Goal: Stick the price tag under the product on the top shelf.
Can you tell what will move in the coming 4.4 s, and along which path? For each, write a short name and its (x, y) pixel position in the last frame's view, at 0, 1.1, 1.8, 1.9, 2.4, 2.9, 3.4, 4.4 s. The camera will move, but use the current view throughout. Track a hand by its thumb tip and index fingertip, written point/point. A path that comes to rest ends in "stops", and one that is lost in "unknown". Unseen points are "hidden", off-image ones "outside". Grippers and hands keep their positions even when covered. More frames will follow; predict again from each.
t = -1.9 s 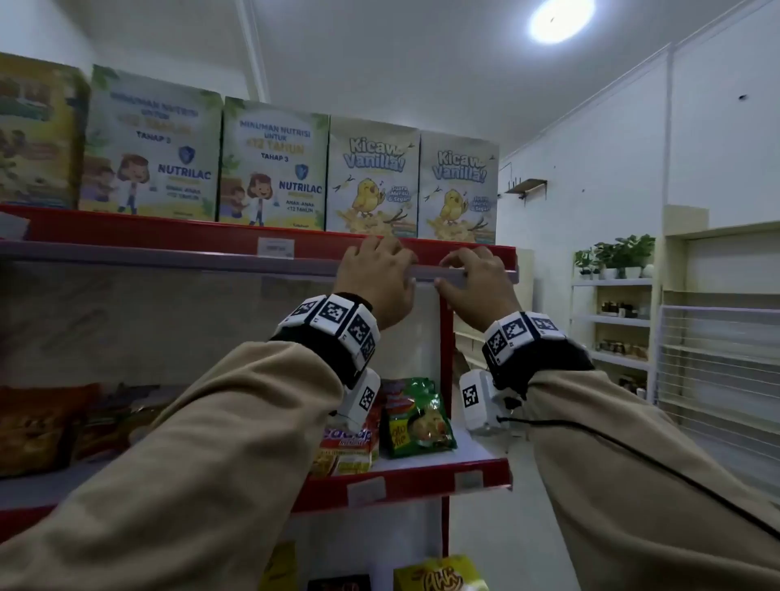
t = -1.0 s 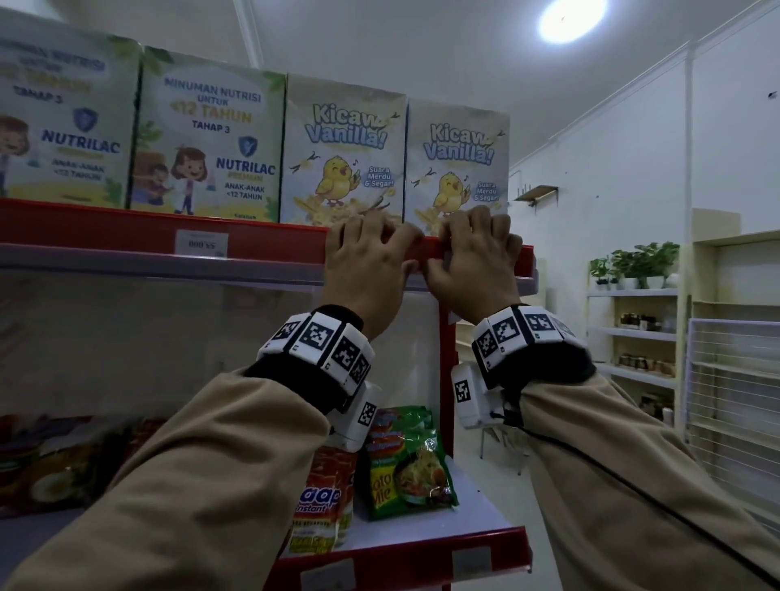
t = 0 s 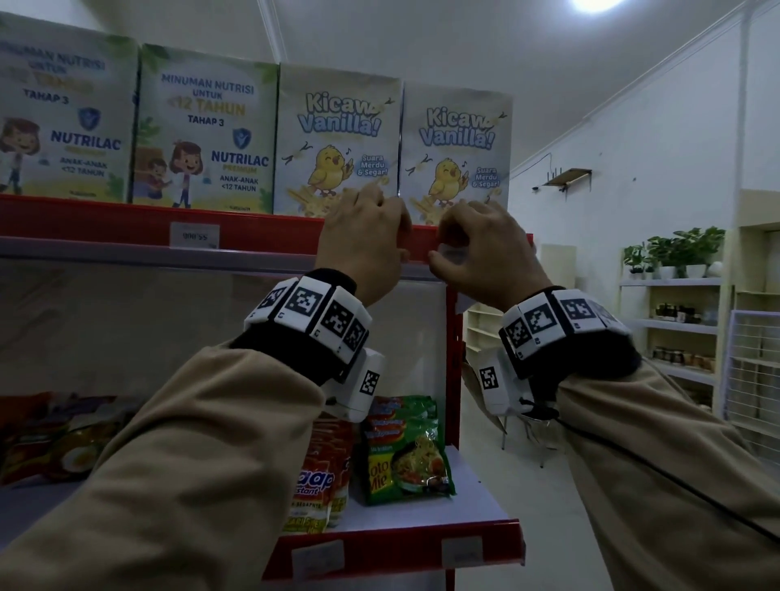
small white price tag: hidden (409, 206) (391, 231) (393, 232) (400, 232) (402, 231) (399, 239) (398, 250)
left hand: (409, 247)/(404, 220) (392, 210)/(388, 220) (378, 226)/(369, 206) (384, 234)/(379, 214) (380, 234)/(379, 217) (381, 235)/(377, 218) (384, 233)/(381, 218) (385, 232)/(375, 222)
right hand: (430, 253)/(446, 239) (420, 208)/(426, 196) (411, 217)/(406, 214) (412, 220)/(407, 218) (414, 213)/(411, 214) (411, 230)/(416, 228) (414, 225)/(419, 231) (413, 245)/(417, 237)

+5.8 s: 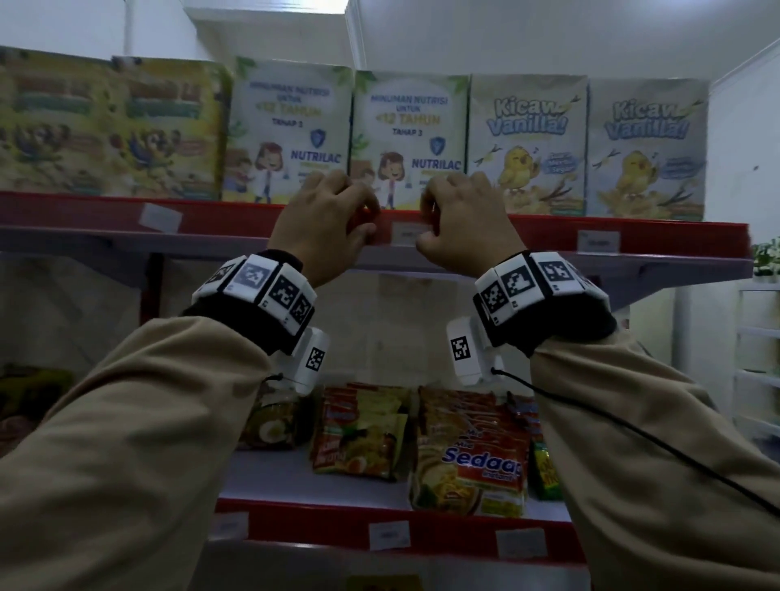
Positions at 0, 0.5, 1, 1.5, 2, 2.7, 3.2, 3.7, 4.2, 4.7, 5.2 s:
small white price tag: (409, 234) (410, 233) (397, 197) (370, 207) (347, 195) (341, 222) (340, 227) (340, 228) (337, 232) (350, 230) (350, 230)
left hand: (378, 225)/(375, 204) (365, 233)/(362, 207) (362, 221)/(364, 208) (352, 199)/(350, 200) (316, 214)/(315, 203) (319, 207)/(322, 202) (321, 208)/(320, 207) (323, 209)/(316, 208) (319, 210)/(312, 202) (182, 208)/(195, 198) (110, 221)/(108, 193)
right hand: (422, 232)/(431, 211) (401, 229)/(405, 214) (393, 194)/(397, 184) (373, 200)/(376, 195) (359, 189)/(355, 187) (343, 215)/(347, 212) (342, 215)/(348, 217) (342, 214)/(346, 217) (343, 217)/(347, 203) (223, 219)/(246, 203) (144, 220)/(188, 197)

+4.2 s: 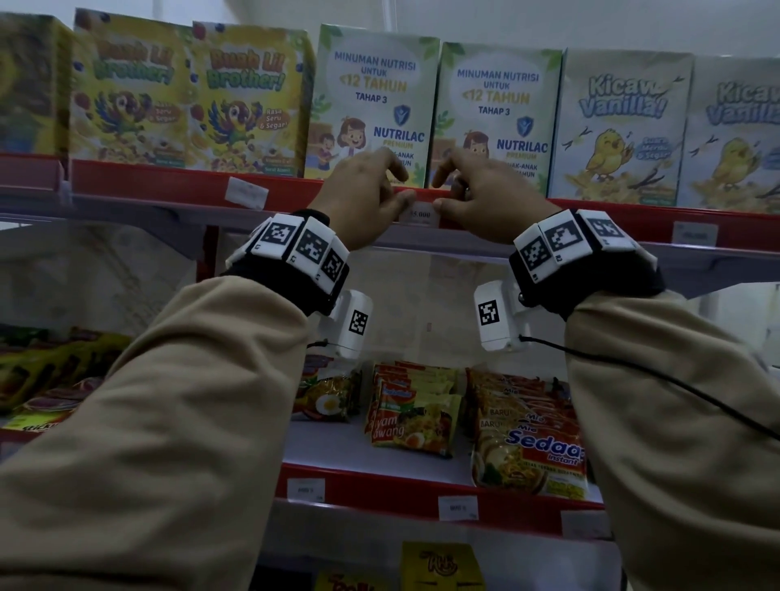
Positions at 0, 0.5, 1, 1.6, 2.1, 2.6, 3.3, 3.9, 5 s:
small white price tag: (246, 193) (246, 193) (246, 193) (238, 197) (241, 184) (213, 148) (206, 162) (147, 169) (152, 181)
left hand: (410, 191)/(400, 183) (274, 184)/(283, 175) (202, 196)/(197, 167) (207, 196)/(198, 168) (207, 197)/(198, 166) (179, 149)/(194, 157) (172, 169)/(180, 164) (140, 168)/(139, 153) (132, 167)/(135, 164)
right hand: (433, 200)/(436, 185) (313, 197)/(334, 181) (235, 196)/(274, 174) (225, 196)/(236, 174) (224, 189)/(234, 177) (193, 146)/(218, 148) (213, 155)/(215, 152) (160, 163)/(161, 161) (168, 182)/(181, 179)

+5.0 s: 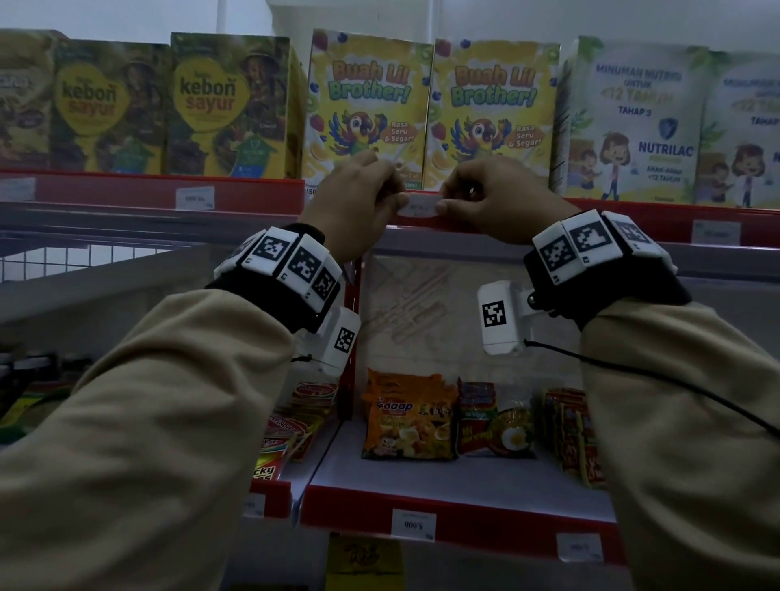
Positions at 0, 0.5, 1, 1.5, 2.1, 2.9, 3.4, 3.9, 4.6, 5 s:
left hand: (404, 190)/(395, 187) (404, 191)/(393, 187) (407, 189)/(396, 189) (406, 190)/(396, 191) (394, 196)/(393, 188) (266, 222)/(282, 191) (211, 236)/(233, 198) (176, 209)/(183, 172) (150, 197)/(148, 168) (148, 199)/(144, 167)
right hand: (436, 205)/(443, 202) (430, 214)/(447, 215) (433, 205)/(443, 204) (432, 204)/(441, 203) (437, 211)/(445, 183) (361, 208)/(367, 192) (251, 207)/(289, 170) (252, 201)/(289, 180) (183, 199)/(206, 174) (180, 199)/(186, 175)

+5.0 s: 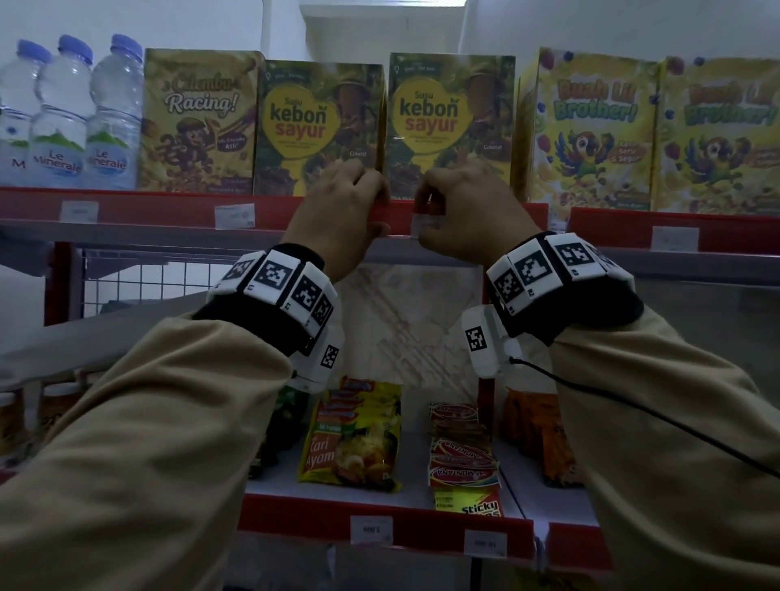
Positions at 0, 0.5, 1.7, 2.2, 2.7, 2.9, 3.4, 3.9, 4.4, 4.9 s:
small white price tag: (428, 224) (425, 180) (388, 186) (371, 203) (374, 219) stops
left hand: (383, 225)/(379, 192) (394, 213)/(383, 194) (363, 218)/(346, 198) (360, 198)/(354, 195) (359, 199)/(355, 199) (359, 199)/(354, 203) (347, 194)/(346, 192) (248, 199)/(261, 192) (203, 227)/(197, 188) (201, 226)/(193, 190)
right hand: (421, 225)/(420, 200) (430, 175)/(437, 162) (394, 174)/(393, 176) (374, 194)/(378, 193) (385, 211)/(390, 206) (385, 211)/(390, 209) (382, 216)/(389, 200) (293, 216)/(304, 196) (244, 217)/(262, 197) (215, 211)/(224, 196)

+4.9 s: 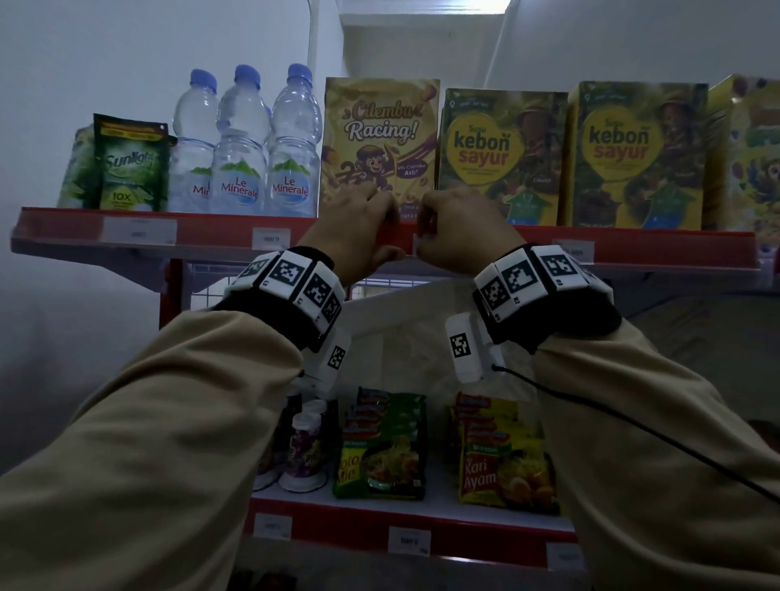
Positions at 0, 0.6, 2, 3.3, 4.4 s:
small white price tag: (418, 245) (430, 238) (395, 199) (372, 238) (359, 243)
left hand: (400, 254)/(389, 218) (401, 252)/(389, 216) (369, 232)/(356, 214) (367, 224)/(360, 216) (327, 240)/(335, 216)
right hand: (419, 240)/(422, 224) (419, 237)/(431, 222) (404, 193)/(403, 191) (389, 232)/(392, 223) (360, 235)/(367, 217)

